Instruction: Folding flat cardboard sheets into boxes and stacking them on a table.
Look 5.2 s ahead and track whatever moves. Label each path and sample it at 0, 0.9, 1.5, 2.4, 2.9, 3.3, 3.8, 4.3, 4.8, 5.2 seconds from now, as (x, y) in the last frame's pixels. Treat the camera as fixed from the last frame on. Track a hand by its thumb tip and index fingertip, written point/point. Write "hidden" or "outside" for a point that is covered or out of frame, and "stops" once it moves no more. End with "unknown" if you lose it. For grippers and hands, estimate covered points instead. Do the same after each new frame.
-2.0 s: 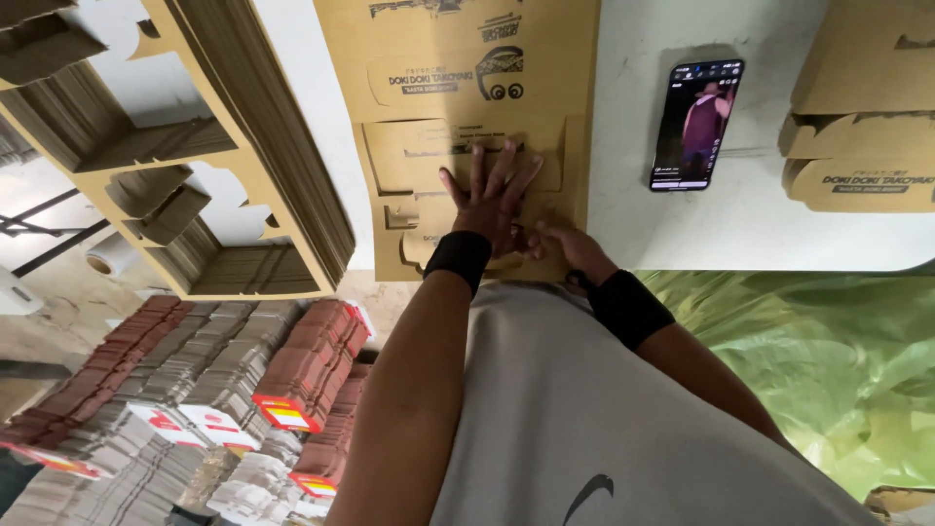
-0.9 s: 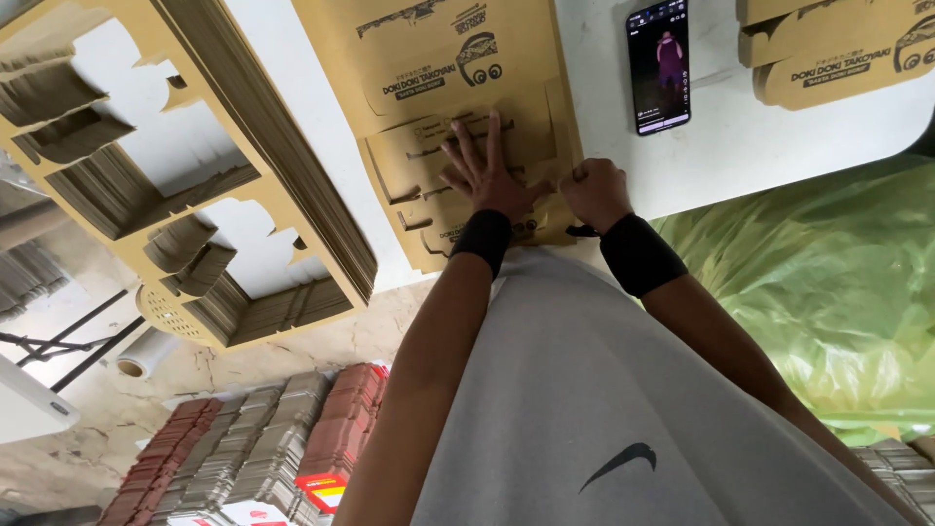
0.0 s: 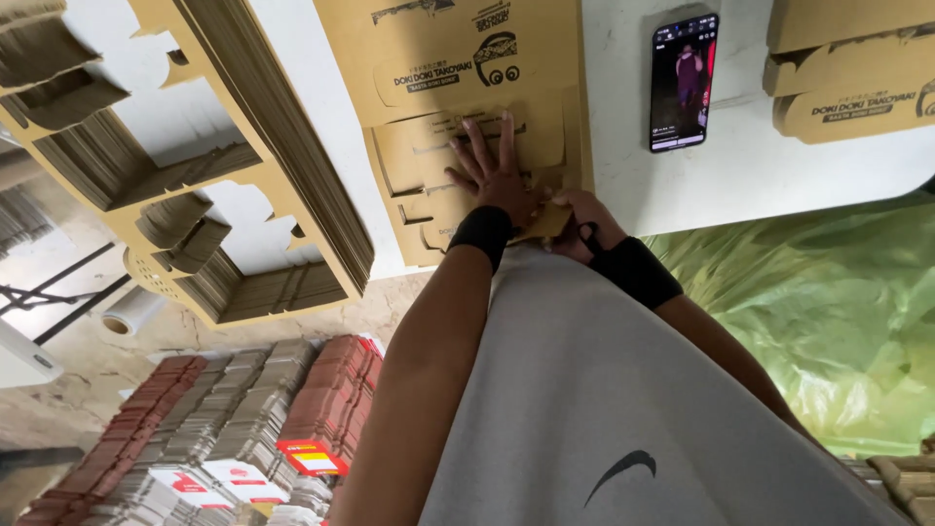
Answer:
left hand: (549, 188)/(503, 116) (548, 190)/(501, 116) (549, 191)/(503, 114) (532, 192)/(503, 114) (545, 206)/(503, 116) (532, 197)/(505, 109) (532, 220)/(505, 123) (518, 221)/(505, 125) (536, 214)/(509, 122) (541, 194)/(505, 123)
right hand: (551, 188)/(551, 196) (528, 182)/(528, 191) (537, 192)/(537, 194) (528, 190)/(527, 200) (536, 204)/(530, 205) (534, 194)/(533, 204) (551, 211)/(550, 217) (535, 205)/(532, 217) (531, 202)/(538, 215) (519, 198)/(524, 203)

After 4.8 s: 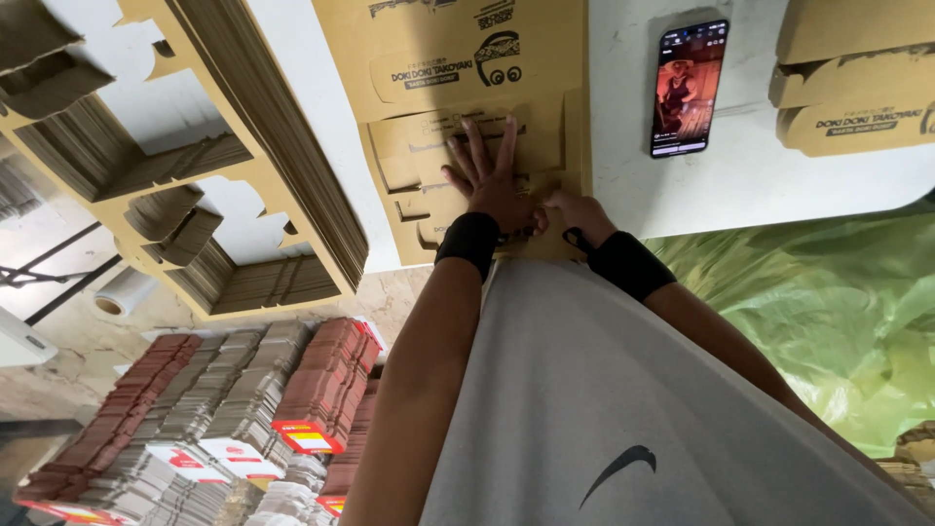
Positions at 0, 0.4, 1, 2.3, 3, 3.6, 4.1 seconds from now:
left hand: (536, 212)/(511, 116) (542, 191)/(507, 117) (541, 189)/(507, 117) (553, 181)/(512, 102) (534, 172)/(508, 99) (542, 183)/(508, 100) (541, 187)/(508, 99)
right hand: (531, 198)/(538, 210) (519, 193)/(524, 197) (536, 195)/(540, 209) (546, 172)/(566, 199) (536, 156)/(552, 193) (558, 155)/(537, 192) (568, 151)/(563, 185)

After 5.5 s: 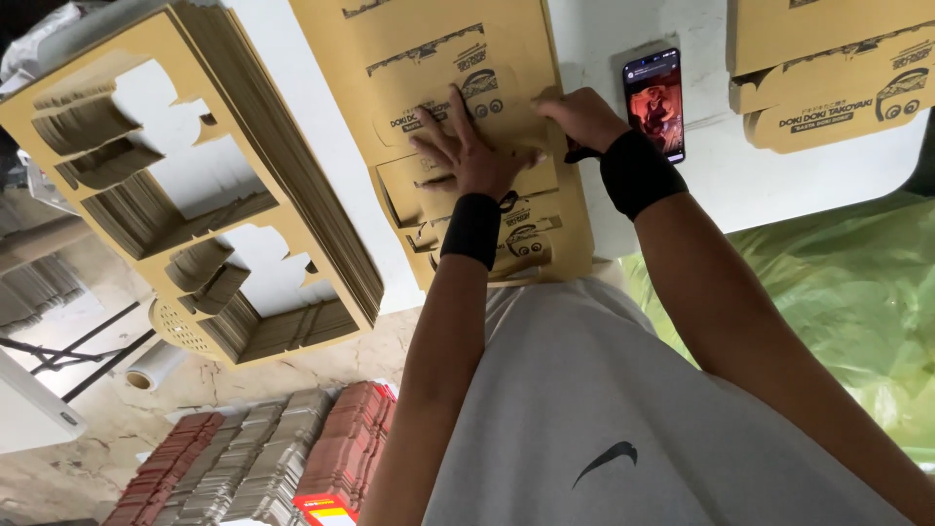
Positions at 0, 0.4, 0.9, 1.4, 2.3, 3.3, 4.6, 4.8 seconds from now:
large die-cut printed cardboard sheets: (462, 142) (458, 140) (451, 142) (458, 141) (437, 136) (472, 131) (466, 137) (473, 141)
left hand: (538, 161)/(450, 91) (537, 144)/(445, 90) (506, 136)/(445, 100) (487, 145)/(390, 147) (479, 155)/(394, 141) (503, 151)/(404, 144) (480, 273)/(482, 259) (480, 276)/(485, 262)
right hand: (536, 106)/(569, 121) (520, 101)/(549, 129) (501, 121)/(536, 157) (528, 98)/(537, 118) (514, 150)/(521, 137) (539, 113)/(548, 120) (548, 256)/(547, 247) (512, 270)/(515, 276)

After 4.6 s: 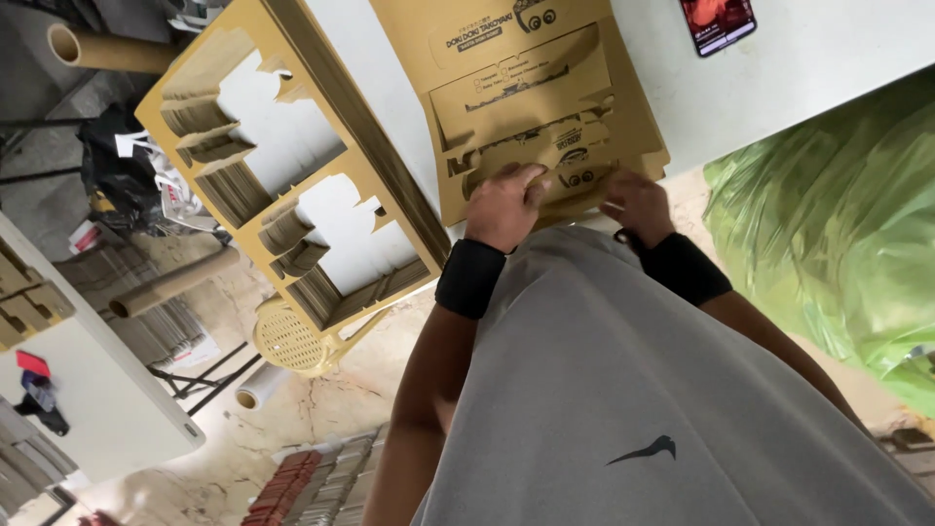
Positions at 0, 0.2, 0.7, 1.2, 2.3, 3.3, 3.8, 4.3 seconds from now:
large die-cut printed cardboard sheets: (511, 56) (518, 57) (527, 60) (543, 45) (516, 64) (515, 60) (524, 50) (531, 45)
flat printed takoyaki box blanks: (529, 129) (534, 128) (541, 141) (555, 128) outside outside outside outside
left hand: (543, 183)/(543, 171) (543, 181)/(546, 168) (544, 161)/(543, 148) (535, 136)/(535, 133) (554, 193)/(556, 181) (561, 198)/(556, 203) (571, 193)/(570, 191) (561, 175)/(565, 168)
right hand: (617, 179)/(614, 175) (580, 208)/(584, 213) (562, 195)/(575, 206) (569, 152)/(575, 158) outside outside outside outside

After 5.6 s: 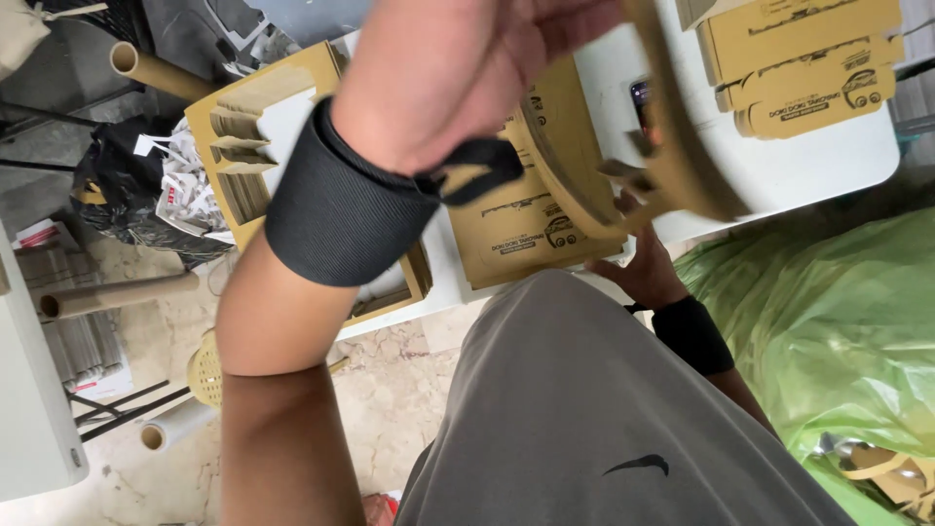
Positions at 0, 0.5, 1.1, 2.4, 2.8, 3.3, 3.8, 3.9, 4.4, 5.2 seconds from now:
large die-cut printed cardboard sheets: (562, 183) (630, 159) (543, 116) (516, 161) stops
right hand: (590, 263)/(621, 205) (644, 206)/(660, 229) (594, 191)/(599, 181) (568, 199)/(586, 199) (568, 207)/(592, 207) (575, 208)/(598, 204) (565, 209)/(589, 203) (560, 208)/(589, 203) (569, 204)/(594, 204) (571, 207)/(594, 205)

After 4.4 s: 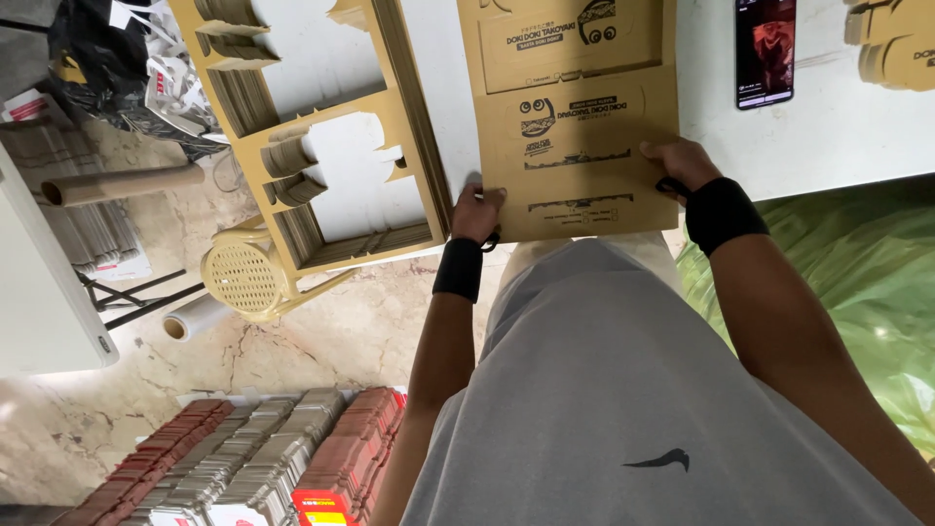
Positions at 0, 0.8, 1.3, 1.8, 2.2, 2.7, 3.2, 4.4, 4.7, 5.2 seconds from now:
left hand: (503, 186)/(488, 187) (513, 186)/(495, 188) (508, 191)/(492, 187) (507, 188)/(489, 184) (505, 188)/(489, 187) (503, 201)/(486, 206) (499, 211)/(485, 213) (520, 226)/(506, 221) (508, 202)/(497, 215) (500, 226)/(509, 217)
right hand: (628, 145)/(657, 144) (630, 147)/(655, 145) (686, 151)/(689, 149) (527, 207)/(546, 212) (508, 206)/(534, 215) (504, 199)/(528, 205) (508, 196)/(531, 204) (527, 201)/(538, 209) (521, 210)/(537, 212) (508, 204)/(531, 214)

